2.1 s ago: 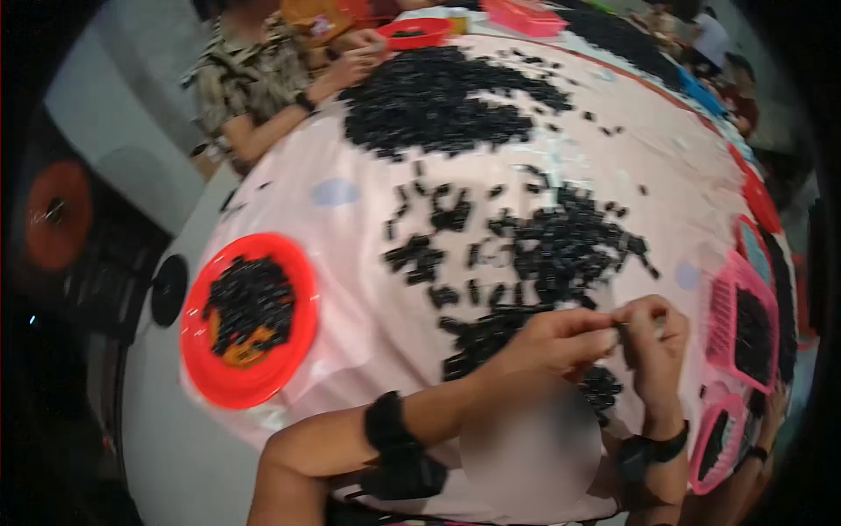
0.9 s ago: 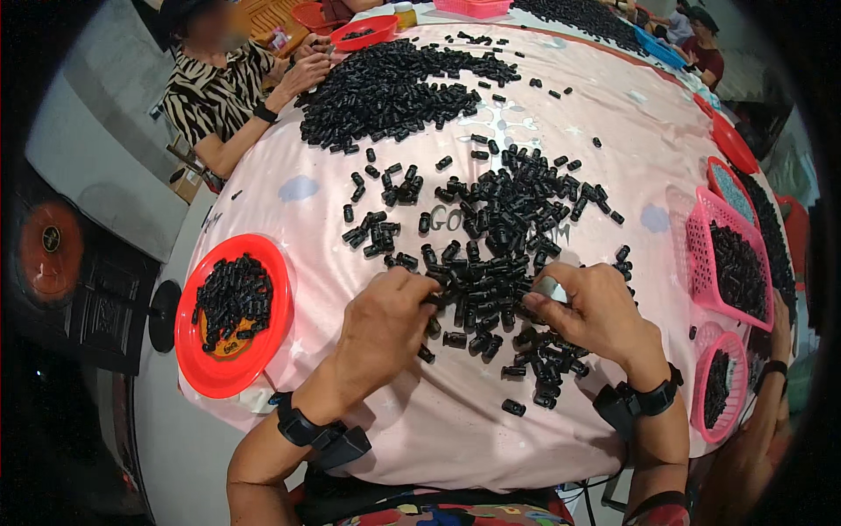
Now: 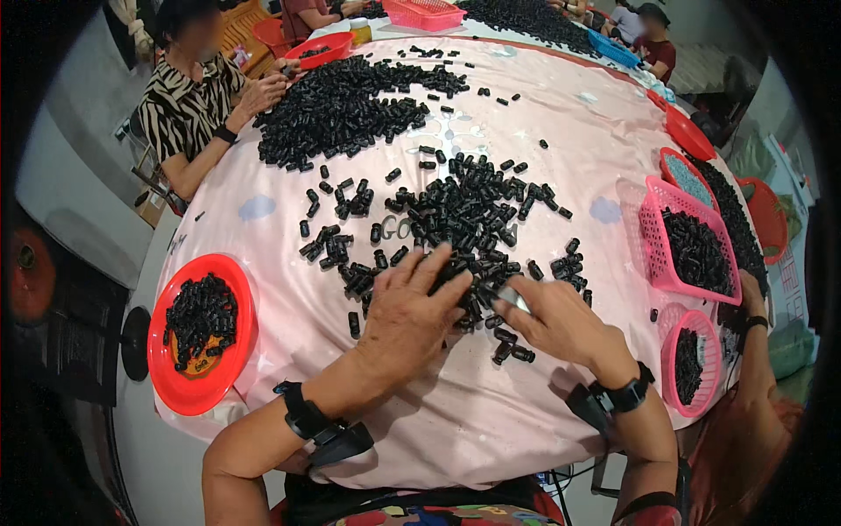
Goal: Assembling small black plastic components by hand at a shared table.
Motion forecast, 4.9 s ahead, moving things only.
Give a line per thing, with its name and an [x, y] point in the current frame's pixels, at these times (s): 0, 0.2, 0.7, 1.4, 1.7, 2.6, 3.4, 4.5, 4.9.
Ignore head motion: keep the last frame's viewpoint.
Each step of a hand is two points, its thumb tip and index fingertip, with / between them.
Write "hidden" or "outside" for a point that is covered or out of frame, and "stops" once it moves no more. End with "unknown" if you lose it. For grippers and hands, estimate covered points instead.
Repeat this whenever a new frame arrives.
small metal trimming knife: [513, 299] [541, 327] [432, 344] [452, 266] [471, 271] [485, 259] [534, 242] [528, 240] [537, 230]
small black plastic component: hidden hidden hidden [350, 319] [349, 321] [454, 264] [488, 242] [489, 250] [483, 243]
left hand: [455, 313]/[465, 284] [450, 395]/[446, 380] [416, 481]/[408, 467] [410, 464]/[412, 452] [357, 329]/[346, 314] [446, 253]/[466, 250] [469, 244]/[480, 238] [476, 253]/[488, 253] [470, 245]/[488, 236]
right hand: [508, 308]/[521, 304] [529, 343]/[538, 335] [426, 352]/[431, 352] [432, 270]/[426, 280] [449, 271]/[461, 280] [456, 283]/[473, 269] [501, 250]/[496, 226] [500, 251]/[486, 240] [502, 239]/[510, 238]

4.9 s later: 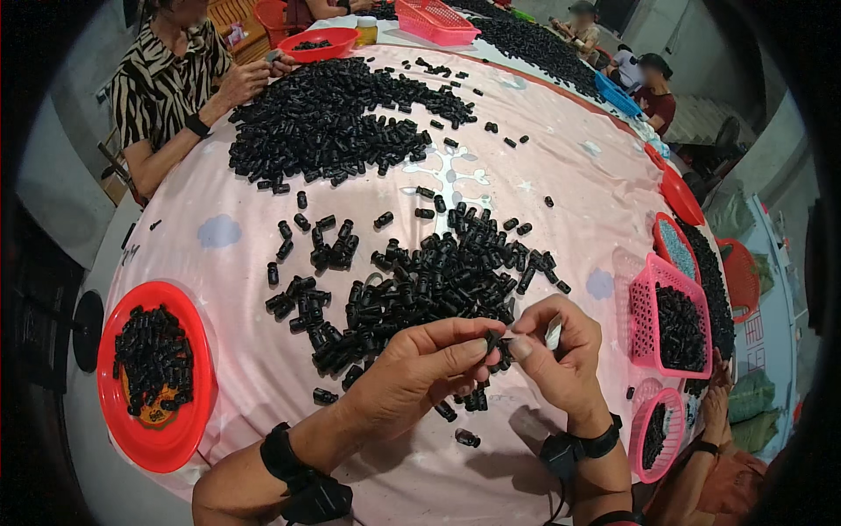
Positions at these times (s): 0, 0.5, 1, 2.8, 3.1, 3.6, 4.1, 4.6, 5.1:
small metal trimming knife: [553, 334] [519, 347] [513, 348] [510, 351] [509, 352] [535, 358] [534, 356] [532, 371] [535, 368]
right hand: [515, 339]/[521, 335] [477, 380]/[511, 359] [474, 383]/[515, 358] [472, 385]/[521, 358] [472, 386]/[518, 358] [497, 364]/[502, 338] [492, 360]/[507, 340] [487, 368]/[493, 330] [481, 371]/[502, 349]

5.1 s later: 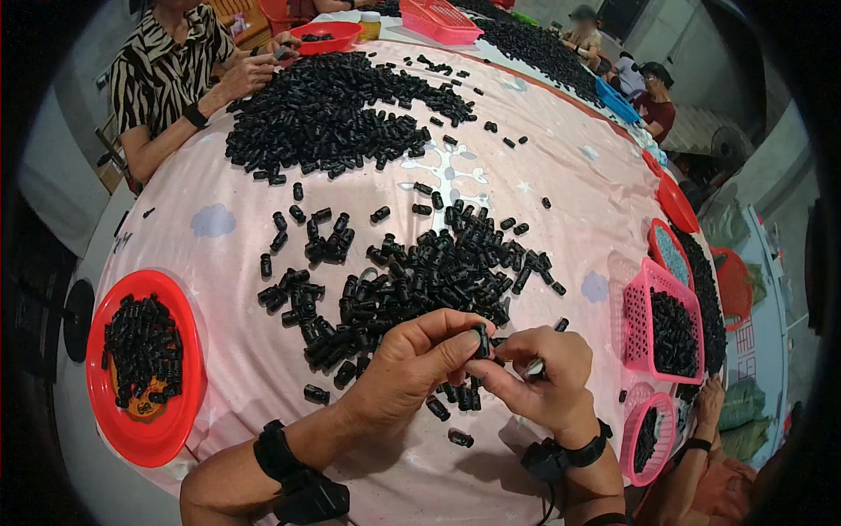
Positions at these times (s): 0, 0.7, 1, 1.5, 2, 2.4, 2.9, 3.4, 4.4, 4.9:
small metal trimming knife: [531, 368] [507, 349] [506, 350] [503, 352] [499, 354] [503, 350] [498, 354] [499, 352] [532, 353] [534, 354]
small black plastic component: [481, 342] [483, 351] [482, 351] [482, 354] [481, 353] [481, 354] [480, 352] [479, 352] [481, 349] [496, 350]
left hand: [470, 340]/[486, 331] [474, 344]/[495, 335] [474, 342]/[496, 336] [473, 347]/[489, 334] [472, 346]/[489, 333] [472, 345]/[491, 334] [471, 345]/[488, 335] [470, 347]/[487, 334] [472, 338]/[485, 332] [483, 349]/[493, 347]
right hand: [476, 370]/[498, 348] [465, 381]/[506, 356] [464, 381]/[505, 355] [465, 385]/[502, 355] [462, 383]/[497, 354] [462, 383]/[505, 357] [460, 384]/[499, 355] [460, 382]/[501, 355] [496, 353]/[494, 331] [499, 358]/[498, 339]

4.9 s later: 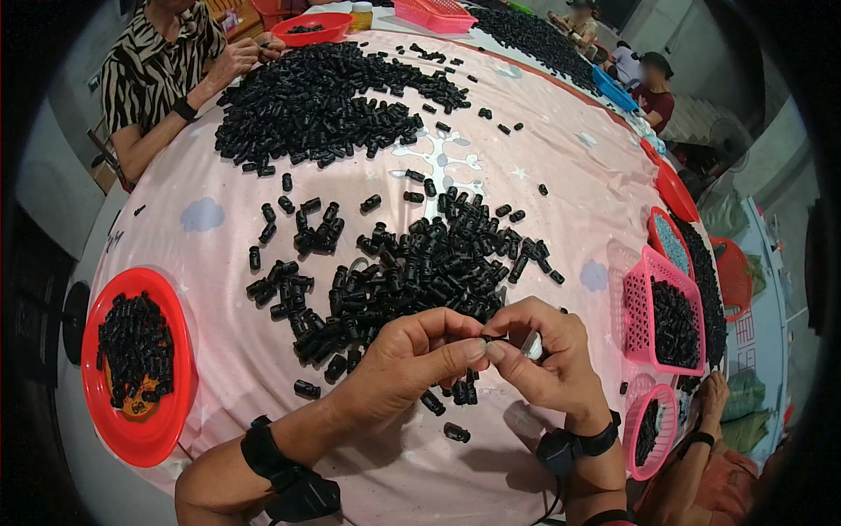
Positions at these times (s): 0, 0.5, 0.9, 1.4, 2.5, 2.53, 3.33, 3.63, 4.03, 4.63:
small metal trimming knife: [532, 346] [540, 340] hidden hidden [507, 339] [506, 339] [499, 344] [502, 345] [497, 346] [541, 339]
small black plastic component: [491, 342] [489, 343] [480, 324] [476, 323] [482, 343] [482, 343] [478, 347] [480, 347] [477, 347] [473, 344]
left hand: [477, 341]/[489, 339] [477, 349]/[493, 332] [467, 336]/[483, 309] [460, 328]/[477, 308] [467, 340]/[485, 326] [467, 340]/[486, 327] [469, 343]/[482, 334] [468, 344]/[482, 334] [467, 344]/[481, 334] [463, 335]/[484, 329]
right hand: [495, 350]/[494, 330] [500, 341]/[498, 327] outside outside [468, 374]/[509, 348] [467, 374]/[510, 349] [465, 378]/[508, 347] [465, 381]/[509, 348] [463, 381]/[506, 347] [499, 343]/[499, 321]

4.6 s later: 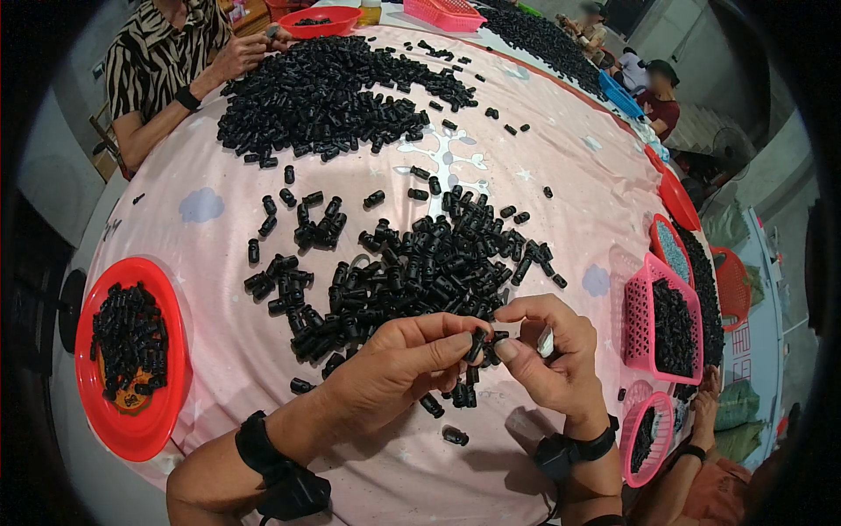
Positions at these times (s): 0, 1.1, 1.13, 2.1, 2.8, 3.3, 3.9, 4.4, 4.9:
small metal trimming knife: [544, 343] [538, 342] [538, 342] [524, 352] [509, 385] [501, 345] [492, 347] [522, 362] [528, 361]
left hand: [466, 337]/[486, 332] [470, 335]/[489, 325] [470, 334]/[487, 325] [458, 323]/[478, 323] [459, 332]/[479, 317] [463, 334]/[484, 320] [464, 340]/[484, 328] [457, 330]/[469, 319] [469, 339]/[476, 333]
right hand: [501, 346]/[503, 324] [495, 340]/[496, 326] [496, 339]/[497, 325] [477, 358]/[484, 331] [479, 371]/[478, 344] [459, 376]/[487, 349] [456, 379]/[486, 348] [472, 359]/[490, 336] [484, 358]/[484, 336]

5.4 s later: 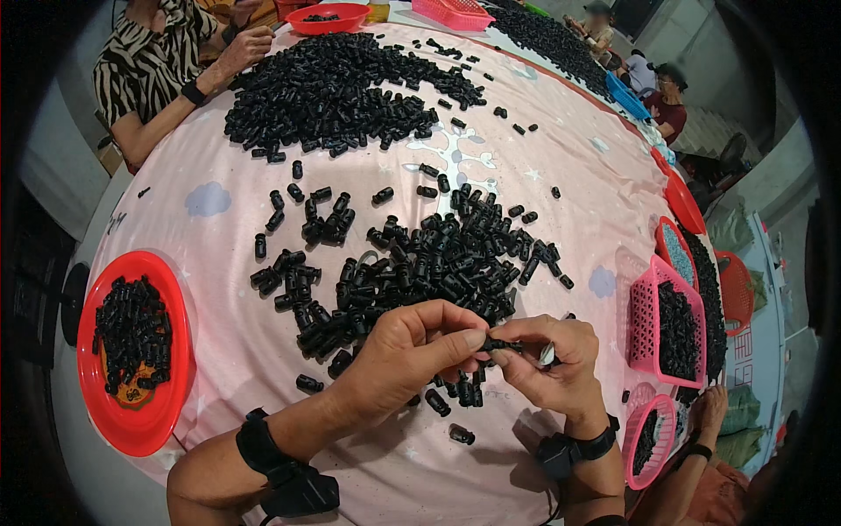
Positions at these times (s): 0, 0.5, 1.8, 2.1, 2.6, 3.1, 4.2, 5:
small metal trimming knife: [545, 355] [543, 346] [453, 381] [481, 370] [531, 353] [556, 335] [514, 350] [508, 350]
small black plastic component: [498, 345] [494, 339] [105, 359] hidden hidden hidden hidden hidden
small black plastic component: hidden hidden hidden [435, 383] [476, 363] [502, 347] [491, 347] [489, 350]
left hand: [474, 332]/[485, 332] [475, 327]/[486, 334] [109, 358]/[104, 351] [177, 381]/[177, 364] [466, 365]/[483, 363] [490, 348]/[507, 347] [480, 346]/[497, 334] [479, 346]/[496, 340]
right hand: [500, 355]/[499, 333] [499, 346]/[497, 327] [454, 405]/[473, 387] [440, 391]/[444, 378] [482, 362]/[472, 344] [511, 347]/[503, 329] [475, 383]/[504, 352] [468, 384]/[515, 352]

